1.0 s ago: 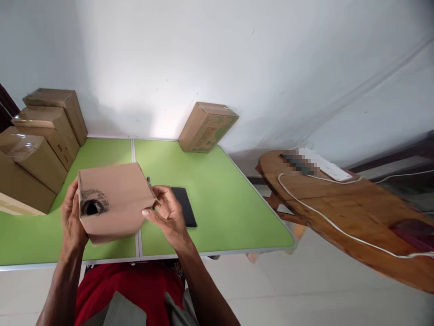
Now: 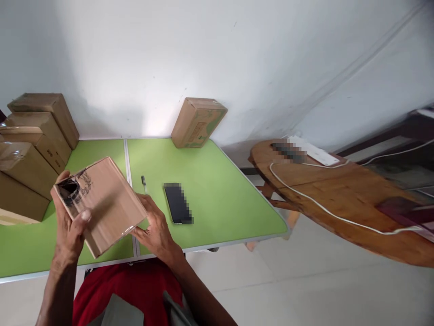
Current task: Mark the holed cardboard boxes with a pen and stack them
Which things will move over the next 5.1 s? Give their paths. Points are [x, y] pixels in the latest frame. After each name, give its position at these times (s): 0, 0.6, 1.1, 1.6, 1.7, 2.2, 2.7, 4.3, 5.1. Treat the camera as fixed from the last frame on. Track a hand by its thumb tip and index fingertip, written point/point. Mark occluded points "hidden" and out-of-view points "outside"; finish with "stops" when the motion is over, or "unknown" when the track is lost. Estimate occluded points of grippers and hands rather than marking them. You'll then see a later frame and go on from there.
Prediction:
plain cardboard box with a hole: [102, 206] [113, 194] [108, 203] [115, 214] [114, 215] [108, 215] [113, 200] [122, 211] [117, 206]
black and clear pen: [144, 185] [144, 185] [144, 185] [144, 185] [144, 185] [144, 185] [148, 183] [161, 191] [154, 182]
left hand: [94, 206]/[75, 173] [109, 189]/[92, 164] [107, 197]/[88, 169] [96, 193]/[99, 181] [97, 190]/[98, 180] [101, 195]/[93, 172] [102, 190]/[98, 168] [112, 209]/[97, 181] [110, 203]/[93, 177]
right hand: [122, 222]/[124, 198] [147, 204]/[145, 196] [98, 188]/[119, 167] [102, 190]/[120, 171] [101, 190]/[120, 170] [93, 183]/[114, 164] [146, 193]/[149, 193] [126, 196]/[128, 202] [155, 195]/[157, 200]

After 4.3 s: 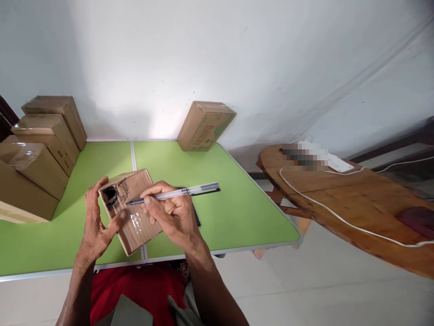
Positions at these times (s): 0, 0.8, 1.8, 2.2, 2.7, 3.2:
plain cardboard box with a hole: [132, 213] [126, 207] [128, 208] [132, 209] [143, 204] [154, 199]
black and clear pen: [175, 194] [161, 184] [159, 209] hidden hidden hidden
smartphone: [196, 216] [196, 216] [182, 202] [218, 207] [123, 232] [152, 235]
right hand: [140, 198]/[140, 203] [162, 198]/[164, 202] [175, 211]/[182, 210] [210, 222]/[203, 214] [128, 260]/[117, 215] [159, 253]/[134, 214]

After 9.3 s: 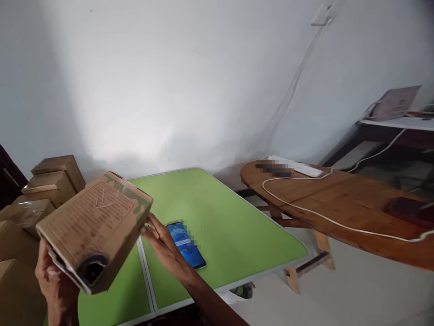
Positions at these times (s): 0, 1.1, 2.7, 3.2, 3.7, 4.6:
green-printed cardboard box with a hole: [95, 228] [97, 226] [131, 224] [129, 226] [128, 228] [134, 237]
black and clear pen: hidden hidden [171, 216] [163, 237] [203, 203] [152, 211]
right hand: [138, 227]/[129, 210] [149, 211]/[142, 224] [132, 213]/[146, 184] [169, 253]/[169, 250] [180, 219]/[182, 225] [121, 225]/[121, 228]

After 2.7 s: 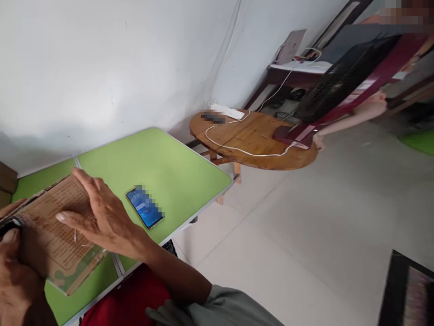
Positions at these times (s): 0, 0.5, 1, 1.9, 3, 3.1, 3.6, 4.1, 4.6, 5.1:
green-printed cardboard box with a hole: [58, 231] [61, 231] [65, 231] [72, 240] [59, 227] [58, 225] [62, 220] [63, 222] [69, 225] [89, 200]
black and clear pen: [114, 198] [120, 214] [145, 174] [47, 228] [129, 218] [126, 220] stops
smartphone: [144, 206] [144, 206] [144, 206] [144, 206] [144, 206] [144, 206] [142, 204] [143, 208] [164, 198] [108, 225]
right hand: [54, 217]/[73, 170] [129, 225]/[129, 222] [128, 195]/[132, 201] [27, 249]/[31, 250] [136, 228]/[134, 224] [135, 232]/[133, 227] [142, 219]/[146, 208] [143, 225]/[148, 211] [161, 218]/[158, 207] unknown

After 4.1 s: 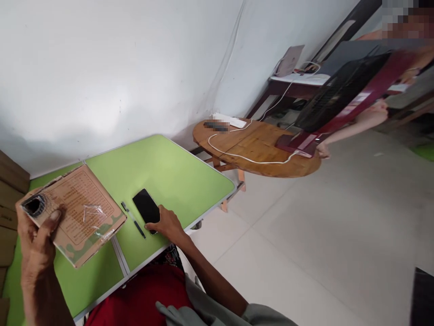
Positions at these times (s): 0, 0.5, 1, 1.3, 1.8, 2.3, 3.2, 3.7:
green-printed cardboard box with a hole: [77, 215] [80, 219] [98, 196] [105, 200] [80, 217] [80, 218] [63, 223] [134, 138]
smartphone: [148, 209] [170, 196] [120, 215] [73, 232] [156, 200] [150, 212] [153, 216] [153, 216]
left hand: [62, 209]/[42, 196] [63, 212]/[47, 196] [63, 229]/[51, 208] [59, 223]/[49, 210] [62, 212]/[46, 203] [62, 213]/[43, 201] outside/[21, 210] [123, 164]/[109, 146]
right hand: [147, 226]/[153, 214] [167, 214]/[164, 206] unknown

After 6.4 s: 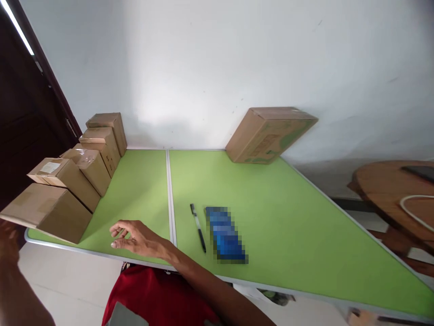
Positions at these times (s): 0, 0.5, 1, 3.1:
plain cardboard box with a hole: [49, 213] [114, 216] [157, 203] [188, 212]

